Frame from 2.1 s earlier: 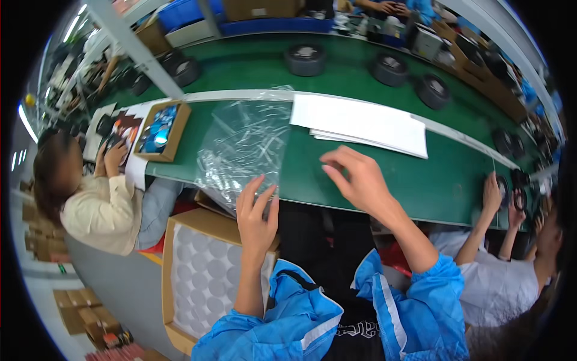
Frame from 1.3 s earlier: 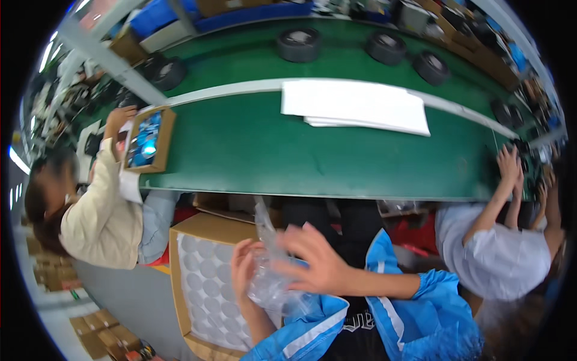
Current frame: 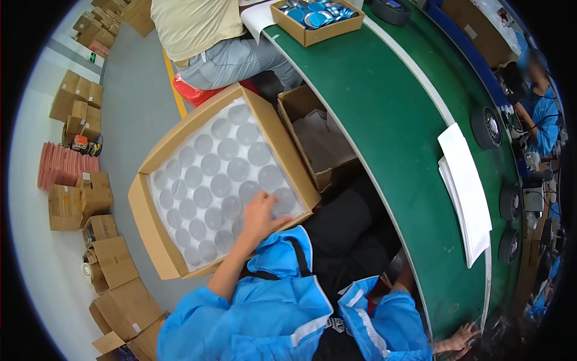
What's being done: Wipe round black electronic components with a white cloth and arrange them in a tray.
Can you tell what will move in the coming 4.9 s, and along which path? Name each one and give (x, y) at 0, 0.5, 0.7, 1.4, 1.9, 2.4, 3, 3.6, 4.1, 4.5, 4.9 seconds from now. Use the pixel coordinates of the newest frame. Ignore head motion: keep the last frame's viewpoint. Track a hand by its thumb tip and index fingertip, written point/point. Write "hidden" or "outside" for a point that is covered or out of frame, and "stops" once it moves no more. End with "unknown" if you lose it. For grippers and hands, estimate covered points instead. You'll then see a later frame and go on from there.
white foam liner sheet: (221, 185) (217, 178) (218, 179) (247, 166) (312, 168) (340, 120) (331, 127) stops
plastic sheet of black discs: hidden hidden hidden (236, 171) (236, 171) (236, 171) (236, 171) (237, 173) (215, 174) (203, 195) (228, 192)
left hand: (280, 212)/(272, 203) (279, 211)/(274, 207) (279, 211)/(273, 208) (270, 195)/(264, 173) (296, 202)/(296, 182) (273, 225)/(270, 210) (276, 213)/(277, 196) (247, 197)/(245, 190) (202, 175)/(196, 176) (222, 155)/(213, 152) (211, 213)/(215, 165)
right hand: (450, 285)/(453, 276) (389, 260)/(390, 255) (359, 235)/(360, 230) (307, 187)/(311, 165) (336, 189)/(339, 171) (356, 135)/(365, 126) (322, 200)/(322, 186) (254, 196)/(263, 180) (289, 211)/(290, 206) (195, 239)/(209, 229) (192, 199)/(210, 185)

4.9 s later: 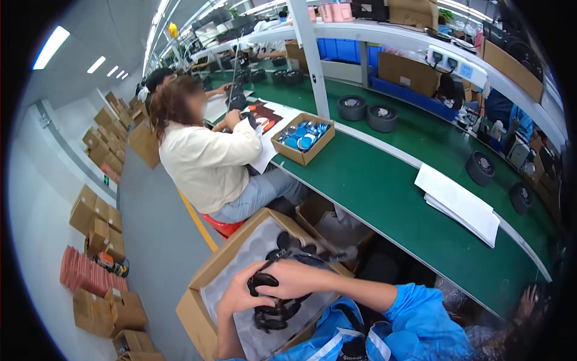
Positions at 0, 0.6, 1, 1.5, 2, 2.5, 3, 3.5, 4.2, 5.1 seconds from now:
plastic sheet of black discs: (284, 284) (299, 284) (327, 264) (331, 221) (343, 196) (356, 191) (365, 186) (361, 190) (363, 187) (359, 189)
glossy black disc: hidden hidden hidden (353, 279) (337, 256) (339, 248) (344, 246) (351, 243) (351, 243) (356, 246)
glossy black disc: hidden hidden hidden (330, 270) (317, 239) (323, 230) hidden hidden hidden (344, 241)
glossy black disc: hidden hidden hidden (310, 257) (303, 227) hidden hidden hidden hidden (329, 224)
left hand: (276, 300)/(271, 265) (294, 274)/(287, 261) (291, 277)/(268, 259) (304, 159)/(294, 151) (350, 143)/(342, 137) (367, 150)/(361, 138) (369, 158)/(362, 139) (362, 205)/(359, 189) (362, 204)/(359, 189) (337, 253)/(352, 254)
right hand: (259, 293)/(268, 282) (317, 275)/(313, 261) (359, 240)/(360, 218) (376, 190)/(379, 182) (386, 169)/(395, 157) (399, 171)/(407, 156) (360, 246)/(369, 242) (370, 237)/(381, 238) (374, 234)/(386, 236) (374, 232)/(385, 233)

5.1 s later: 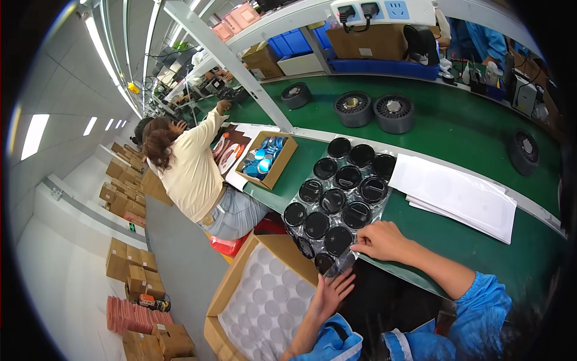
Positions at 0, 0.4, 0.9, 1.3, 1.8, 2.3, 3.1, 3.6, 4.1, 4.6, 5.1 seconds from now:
glossy black disc: (338, 265) (328, 266) (332, 267) (329, 265) (337, 273) (333, 274) (338, 265) (412, 225) (414, 250) (409, 244) (407, 245)
glossy black disc: (324, 263) (306, 249) (311, 250) (306, 249) (310, 256) (308, 257) (314, 255) (314, 249) (321, 251) (319, 248) (312, 251)
glossy black disc: (305, 247) (291, 236) (293, 238) (289, 239) (290, 244) (288, 246) (294, 247) (292, 242) (303, 240) (299, 235) (296, 243)
left hand: (321, 273)/(342, 270) (324, 276)/(330, 267) (340, 282)/(334, 264) (315, 265)/(327, 259) (318, 267)/(331, 267) (318, 270)/(330, 274) (324, 270)/(330, 267) (325, 260)/(329, 250) (320, 258)/(333, 255) (302, 249)/(320, 241) (298, 254)/(310, 249)
right hand: (352, 249)/(367, 247) (355, 250)/(370, 247) (350, 265)/(356, 259) (345, 290)/(335, 279) (351, 292)/(346, 284) (334, 300)/(333, 290) (332, 278)/(335, 275) (422, 227)/(419, 221) (409, 253)/(414, 230) (407, 265)/(414, 226) (312, 265)/(313, 248)

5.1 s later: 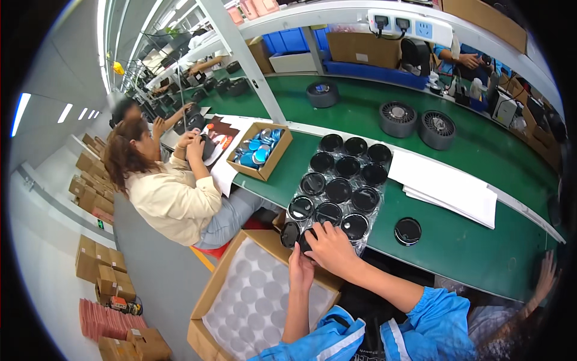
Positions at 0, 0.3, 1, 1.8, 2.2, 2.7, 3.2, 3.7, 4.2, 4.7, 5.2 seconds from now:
glossy black disc: (308, 241) (308, 237) (313, 238) (451, 240) (449, 243) (431, 243) (436, 243) stops
white sticker backing sheet: (444, 183) (444, 183) (444, 183) (444, 183) (444, 183) (444, 183) (439, 187) (445, 186) (408, 274) (424, 261) (428, 259)
left hand: (292, 245)/(304, 240) (295, 243)/(307, 246) (292, 236)/(303, 238) (285, 234)/(291, 243) (344, 205)/(341, 187) (372, 206)/(368, 183) (426, 262)/(435, 233) (411, 287)/(416, 268) (398, 250)/(407, 256) (419, 247)/(423, 237) (410, 280)/(415, 272)
right hand: (311, 255)/(312, 237) (307, 252)/(314, 234) (309, 235)/(317, 229) (454, 245)/(450, 247) (442, 262)/(455, 233) (422, 256)/(438, 224) (447, 207)/(446, 194) (459, 208)/(459, 198) (418, 298)/(416, 287) (453, 249)/(479, 215) (426, 288)/(429, 271)

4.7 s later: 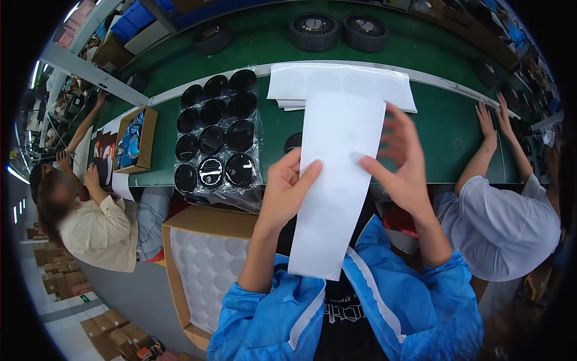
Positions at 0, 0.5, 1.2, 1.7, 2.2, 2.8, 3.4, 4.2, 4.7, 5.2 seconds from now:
white sticker backing sheet: (335, 180) (335, 178) (318, 209) (332, 204) (331, 205) (332, 204) (326, 204) (309, 207) (314, 206) (314, 207)
round clear protective film: hidden hidden (349, 212) (350, 155) (350, 158) (347, 151) (347, 151) (347, 151) hidden hidden
left hand: (320, 166)/(324, 152) (322, 210)/(325, 198) (305, 194)/(304, 193) (321, 205)/(311, 204) (321, 205)/(312, 204) (320, 203)/(312, 204) (314, 221)/(312, 217) (294, 207)/(298, 203) (308, 213)/(301, 214) (308, 213)/(302, 215)
right hand: (366, 155)/(386, 104) (347, 215)/(337, 197) (368, 203)/(364, 193) (365, 145)/(366, 146) (363, 147)/(363, 147) (368, 145)/(371, 137) (347, 216)/(367, 173) (332, 217)/(326, 208) (320, 143)/(321, 141) (319, 141)/(320, 138)

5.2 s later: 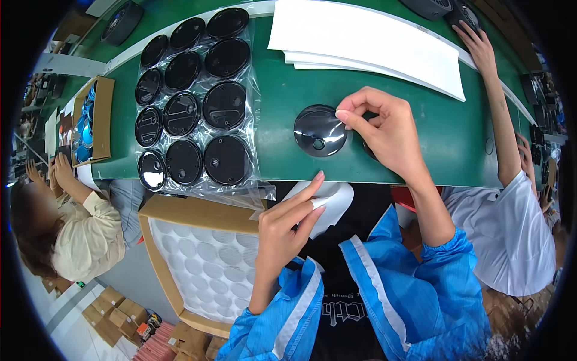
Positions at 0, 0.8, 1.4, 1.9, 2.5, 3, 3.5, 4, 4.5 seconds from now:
plastic sheet of black discs: (189, 106) (189, 106) (189, 106) (189, 106) (189, 106) (189, 106) (189, 106) (187, 123) (198, 117)
glossy black disc: (320, 131) (320, 131) (308, 136) (373, 151) (421, 157) (465, 157) (470, 114) (491, 160) (491, 160)
glossy black disc: (371, 143) (371, 143) (329, 136) (375, 147) (425, 154) (469, 157) (473, 113) (496, 159) (496, 159)
glossy black disc: hidden hidden hidden (179, 179) hidden hidden hidden (174, 200) (207, 111)
white sticker backing sheet: (329, 206) (330, 204) (315, 212) (258, 198) hidden hidden hidden hidden hidden
round clear protective film: hidden hidden (329, 143) (375, 154) (429, 158) (473, 159) (474, 114) (496, 159) (496, 159)
round clear protective film: (321, 131) (324, 128) (307, 133) hidden hidden hidden hidden hidden hidden
left hand: (318, 209)/(309, 209) (321, 208)/(313, 208) (301, 216)/(307, 208) (212, 170)/(217, 166) (247, 184)/(241, 171) (247, 166)/(244, 164) (179, 208)/(186, 184) (193, 202)/(188, 200) (196, 193)/(190, 181)
right hand: (342, 115)/(342, 111) (353, 121)/(352, 106) (330, 154)/(321, 102) (373, 162)/(368, 121) (409, 164)/(417, 127) (443, 160)/(458, 123) (455, 117)/(469, 91) (192, 232)/(171, 223) (192, 88)/(182, 85)

